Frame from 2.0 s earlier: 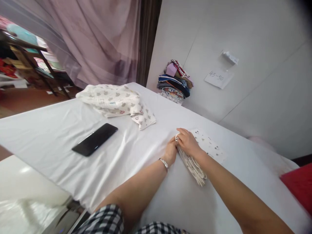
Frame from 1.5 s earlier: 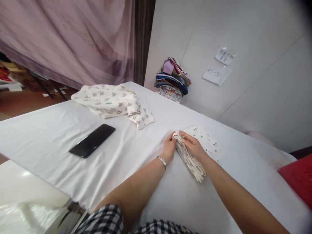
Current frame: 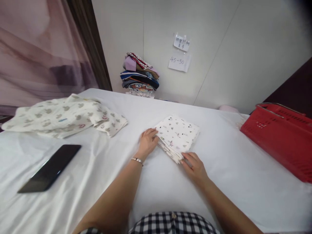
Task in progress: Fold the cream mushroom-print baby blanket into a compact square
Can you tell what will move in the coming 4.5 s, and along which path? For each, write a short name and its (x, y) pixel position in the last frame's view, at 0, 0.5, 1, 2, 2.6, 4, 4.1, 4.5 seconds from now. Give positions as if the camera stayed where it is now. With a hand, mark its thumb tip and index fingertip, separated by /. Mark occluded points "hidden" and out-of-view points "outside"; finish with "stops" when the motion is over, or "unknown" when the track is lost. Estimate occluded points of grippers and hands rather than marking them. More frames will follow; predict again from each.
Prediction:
left hand: (156, 136)/(159, 133) (158, 139)/(162, 136) (161, 139)/(164, 141) (160, 145)/(162, 142) (161, 139)/(162, 140) (162, 142)/(164, 143) stops
right hand: (183, 161)/(181, 155) (182, 157)/(181, 154) (180, 156)/(179, 157) (178, 156)/(178, 156) (180, 155)/(178, 154) (175, 156)/(176, 153) (175, 155)/(175, 153) (176, 156)/(175, 158)

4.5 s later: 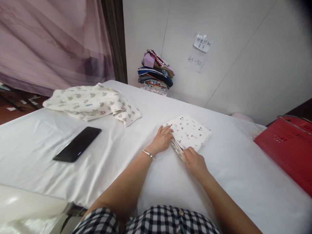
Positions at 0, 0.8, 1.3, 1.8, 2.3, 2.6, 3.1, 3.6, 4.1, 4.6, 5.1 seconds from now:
left hand: (172, 138)/(173, 140) (166, 138)/(171, 138) (170, 137)/(173, 137) (169, 134)/(172, 136) (164, 138)/(169, 137) (172, 133)/(174, 132) (173, 138)/(174, 132) (172, 140)/(173, 132) (172, 140)/(174, 132) (172, 140)/(174, 133) (168, 137)/(159, 125)
right hand: (185, 153)/(184, 156) (187, 155)/(183, 152) (186, 152)/(183, 152) (183, 153)/(183, 150) (177, 149)/(176, 143) (169, 157)/(171, 141) (185, 138)/(188, 131) (195, 132)/(199, 128) (179, 126)/(182, 119) (191, 123)/(194, 118) (199, 129)/(199, 132)

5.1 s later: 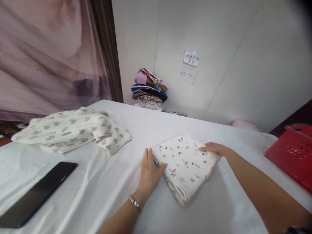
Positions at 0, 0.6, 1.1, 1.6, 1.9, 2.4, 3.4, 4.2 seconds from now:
cream mushroom-print baby blanket: (184, 166) (202, 178) (203, 178) (200, 176) (200, 175) (202, 176) (205, 178) (204, 130)
left hand: (163, 164)/(151, 149) (176, 172)/(163, 160) (177, 188)/(177, 173) (198, 188)/(189, 167) (195, 189)/(186, 168) (176, 172)/(170, 160) (182, 165)/(183, 166) (179, 125)/(180, 118)
right hand: (200, 149)/(200, 151) (228, 181)/(231, 184) (203, 210)/(199, 183) (204, 160)/(207, 151) (204, 160)/(206, 152) (231, 180)/(231, 174) (229, 177)/(221, 176) (233, 125)/(229, 122)

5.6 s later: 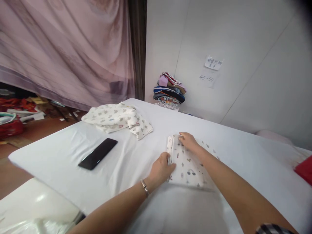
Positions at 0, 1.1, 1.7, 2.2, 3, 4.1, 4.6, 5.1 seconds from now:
left hand: (172, 164)/(169, 158) (173, 166)/(173, 164) stops
right hand: (180, 138)/(178, 134) (175, 136)/(173, 136) (174, 139)/(172, 139) (175, 140)/(173, 140) (175, 140)/(173, 140) (175, 142)/(171, 140) (175, 142)/(172, 139) (174, 141)/(173, 139)

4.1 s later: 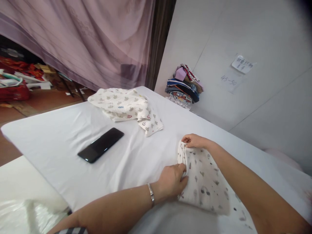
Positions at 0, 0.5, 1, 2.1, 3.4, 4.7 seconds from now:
left hand: (185, 178)/(184, 174) (185, 178)/(184, 174) (185, 178)/(184, 174) (182, 176)/(183, 171) (181, 173)/(181, 170) (180, 174)/(182, 170)
right hand: (186, 147)/(182, 143) (187, 147)/(183, 143) (188, 146)/(186, 143) (184, 150)/(183, 140) (211, 160)/(215, 154) (185, 154)/(188, 144)

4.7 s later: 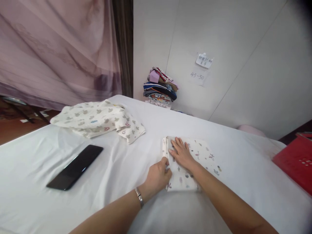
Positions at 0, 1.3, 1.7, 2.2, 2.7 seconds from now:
cream mushroom-print baby blanket: (189, 163) (194, 164) (197, 165) (200, 163) (209, 153)
left hand: (167, 170)/(168, 166) (172, 153)/(166, 154) (176, 156)/(173, 156) (187, 148)/(181, 149) (214, 144)/(205, 144)
right hand: (169, 150)/(171, 140) (218, 161)/(216, 160) (214, 160)/(211, 160) (214, 155)/(211, 152) (211, 156)/(207, 144)

